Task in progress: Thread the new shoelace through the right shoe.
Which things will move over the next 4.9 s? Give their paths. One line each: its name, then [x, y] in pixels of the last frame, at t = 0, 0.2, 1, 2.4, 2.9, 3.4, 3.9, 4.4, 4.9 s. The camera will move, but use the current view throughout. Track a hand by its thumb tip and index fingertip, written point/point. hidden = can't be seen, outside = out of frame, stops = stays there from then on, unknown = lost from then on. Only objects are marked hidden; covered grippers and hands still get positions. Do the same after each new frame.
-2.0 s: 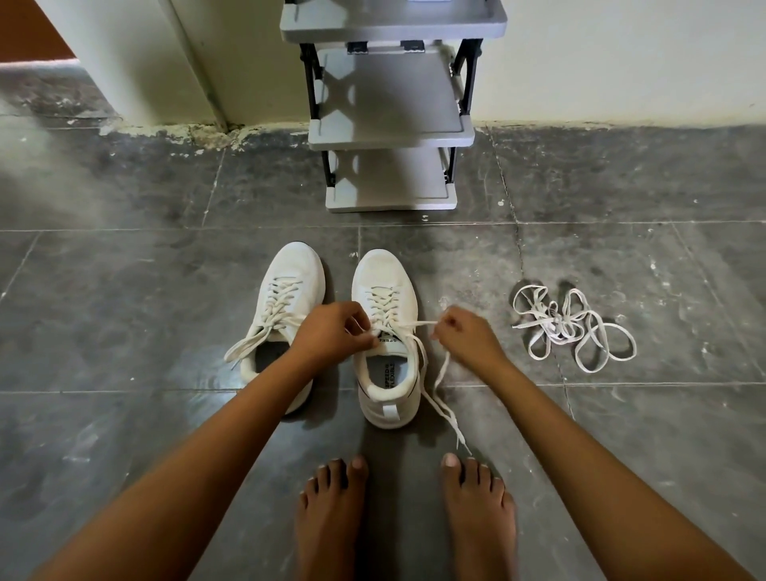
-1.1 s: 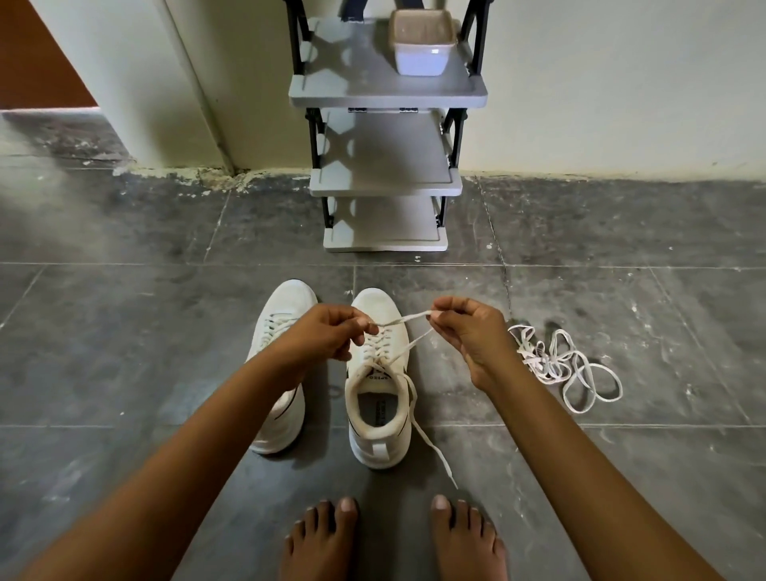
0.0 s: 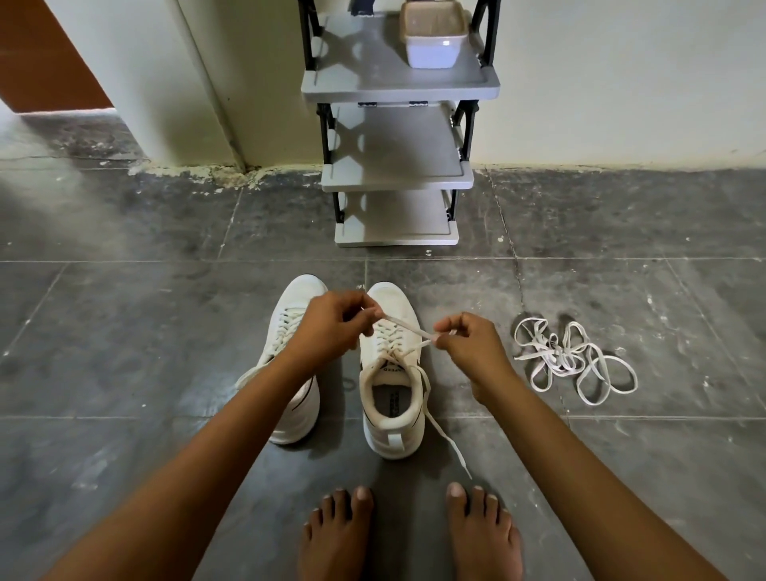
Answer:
new white shoelace: [405, 335] [405, 344] [385, 358] [381, 354] [380, 349] [363, 352] [371, 359] [373, 355] [377, 324]
left hand: [379, 310]/[380, 318] [366, 325]/[384, 318] [372, 370]/[369, 365] [362, 364]/[366, 359] [363, 356]/[363, 364] [302, 235]/[307, 250] [352, 347]/[342, 362] [319, 304]/[339, 302] [368, 232]/[372, 228]
right hand: [439, 338]/[435, 328] [444, 354]/[440, 337] [387, 369]/[387, 374] [376, 365]/[371, 370] [374, 379]/[392, 340] [394, 387]/[406, 338] [397, 383]/[405, 340] [417, 356]/[409, 352] [407, 260]/[395, 265]

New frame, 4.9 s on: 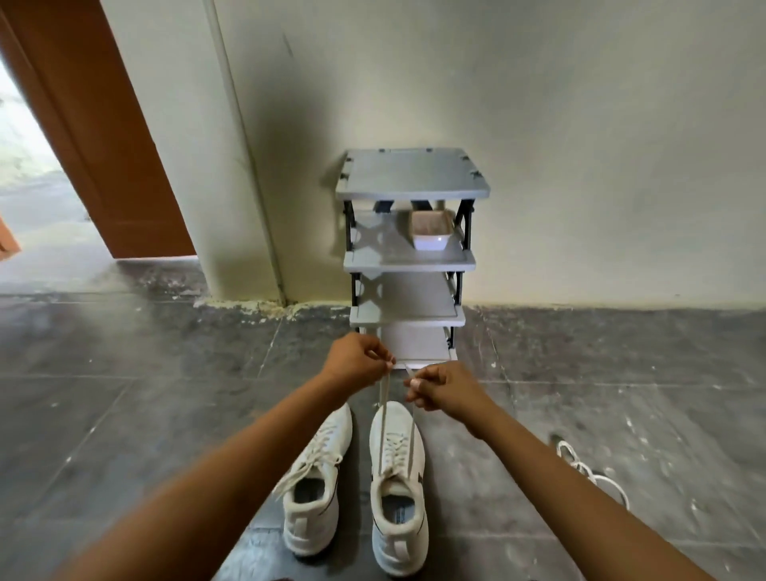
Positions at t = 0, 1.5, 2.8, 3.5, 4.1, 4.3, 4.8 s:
left hand: [389, 363]/[391, 361] [381, 377]/[391, 370] [376, 411]/[383, 409] [396, 412]/[403, 420] [391, 414]/[393, 419] stops
right hand: [415, 383]/[407, 387] [399, 392]/[388, 394] [390, 426]/[397, 424] [401, 414]/[412, 416] [403, 418]/[414, 419] [399, 420]/[414, 422] [394, 418]/[407, 421]

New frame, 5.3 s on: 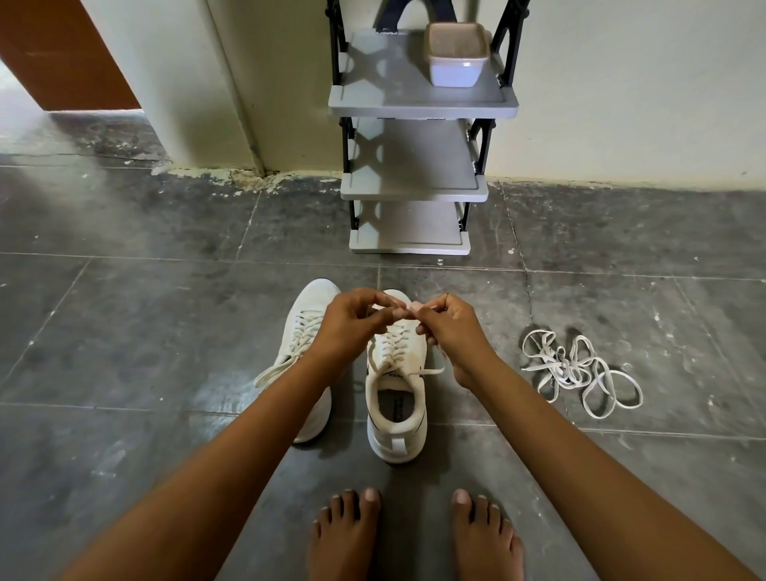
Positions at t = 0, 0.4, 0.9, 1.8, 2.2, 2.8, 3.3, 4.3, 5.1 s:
new white shoelace: [395, 339] [393, 341] [394, 361] [392, 363] [393, 363] [392, 355] [390, 349] [393, 350] [395, 353]
left hand: [401, 311]/[404, 307] [338, 285]/[341, 289] [362, 370]/[357, 366] [380, 373]/[374, 361] [369, 358]/[367, 364] [363, 335]/[376, 344] [377, 344]/[389, 340] [389, 361]/[395, 354] [396, 369]/[394, 375]
right hand: [414, 304]/[421, 310] [445, 292]/[444, 299] [427, 359]/[442, 366] [402, 366]/[407, 365] [415, 367]/[413, 358] [410, 344]/[406, 357] [401, 346]/[385, 344] [393, 357]/[398, 356] [398, 352]/[404, 352]

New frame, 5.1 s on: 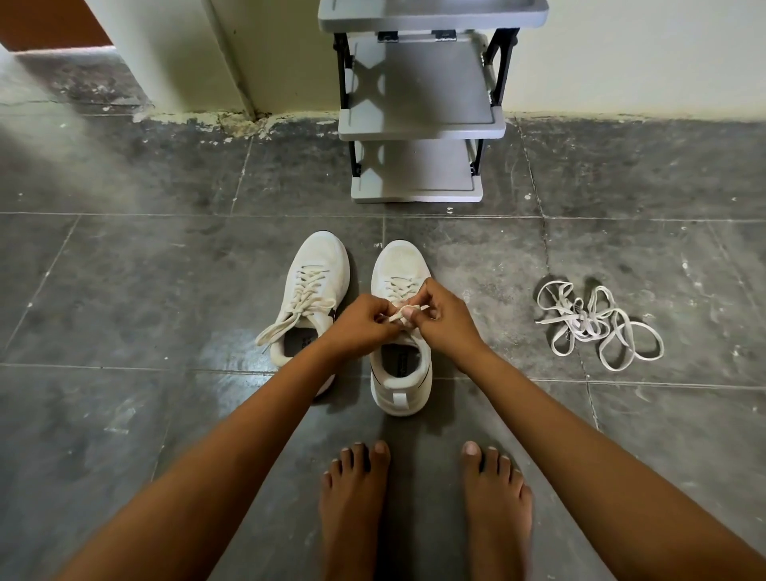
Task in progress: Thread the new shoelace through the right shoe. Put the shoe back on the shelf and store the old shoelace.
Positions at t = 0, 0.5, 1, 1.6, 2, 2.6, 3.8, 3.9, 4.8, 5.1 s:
white sneaker: [401, 329] [401, 329] [401, 329] [401, 329] [401, 329] [401, 329] [400, 328] [414, 327] hidden outside
white sneaker: [309, 311] [309, 311] [309, 311] [309, 311] [309, 311] [309, 311] [331, 327] [343, 324] hidden outside
left hand: [404, 325]/[401, 331] [405, 318]/[415, 307] [368, 301]/[372, 305] [344, 315]/[347, 318] [349, 302]/[356, 302] [361, 308]/[362, 307] [333, 368]/[339, 349] [343, 364]/[349, 346] unknown
right hand: [406, 307]/[412, 307] [416, 315]/[417, 308] [421, 312]/[430, 311] [440, 320]/[449, 323] [438, 320]/[447, 321] [445, 325]/[451, 324] [395, 381]/[397, 373] [405, 378]/[408, 373] unknown

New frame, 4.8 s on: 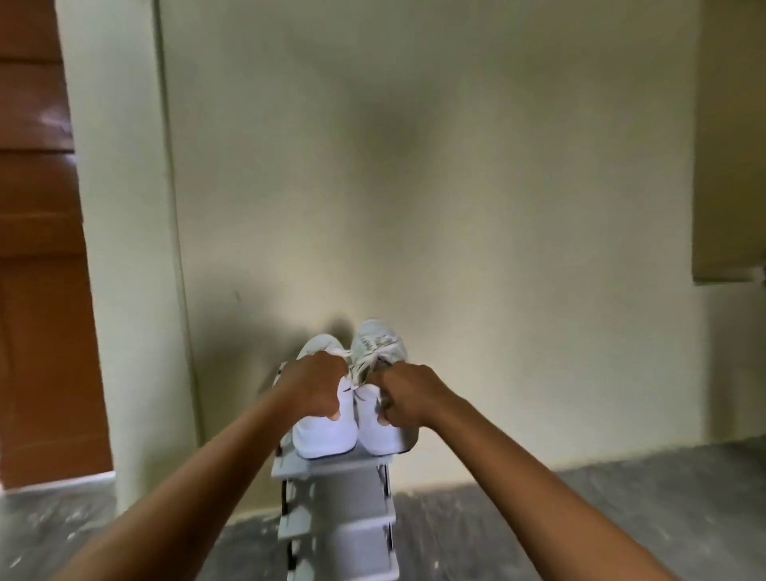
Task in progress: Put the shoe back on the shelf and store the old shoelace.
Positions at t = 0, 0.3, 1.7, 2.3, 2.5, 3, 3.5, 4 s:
white sneaker: [382, 386] [366, 348] [343, 374] [343, 374] [343, 374] hidden hidden hidden
white sneaker: [322, 398] [320, 353] [300, 377] [300, 377] [300, 377] hidden hidden hidden
new white shoelace: [373, 355] [361, 321] [325, 354] [325, 354] hidden hidden hidden hidden
small white plastic container: [353, 432] [353, 432] [353, 432] [354, 454] [360, 539] outside stops
clear lid with tan rim: [350, 420] [350, 420] [350, 420] [352, 448] [357, 532] outside stops
left hand: [339, 407]/[345, 369] [329, 356]/[333, 337] [339, 445]/[337, 416] [344, 473]/[335, 466] [347, 570]/[337, 560] outside outside outside
right hand: [376, 402]/[367, 382] [357, 350]/[351, 338] [370, 470]/[374, 434] [375, 487]/[378, 469] outside/[392, 568] outside outside outside

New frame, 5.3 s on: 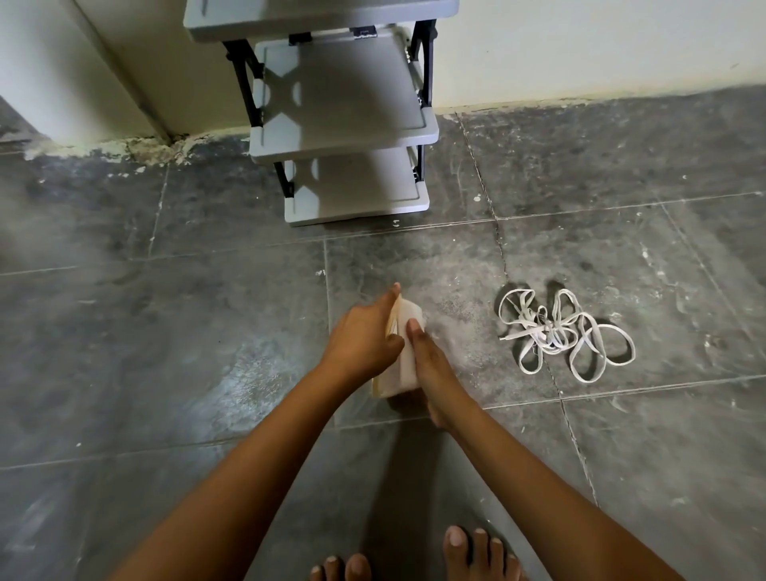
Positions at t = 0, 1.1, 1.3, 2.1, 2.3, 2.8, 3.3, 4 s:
tangled old white shoelaces: [564, 333] [564, 333] [564, 333] [564, 338] [557, 293] [459, 258] [399, 300] [403, 325]
small white plastic container: [401, 351] [465, 343] [532, 346] [633, 384] [604, 363] [446, 311] [388, 326] [396, 325]
clear lid with tan rim: [387, 341] [348, 353] [347, 364] stops
left hand: [397, 326]/[396, 272] [355, 318]/[355, 297] [471, 322]/[468, 297] [544, 327]/[549, 325] [531, 281]/[543, 275] [427, 231]/[437, 238] [397, 293]/[395, 289] [395, 326]/[408, 302]
right hand: [409, 318]/[392, 321] [504, 326]/[463, 330] [581, 326]/[538, 320] [696, 389]/[645, 362] [661, 367]/[620, 344] [494, 295]/[444, 286] [425, 307]/[378, 305] [433, 310]/[386, 306]

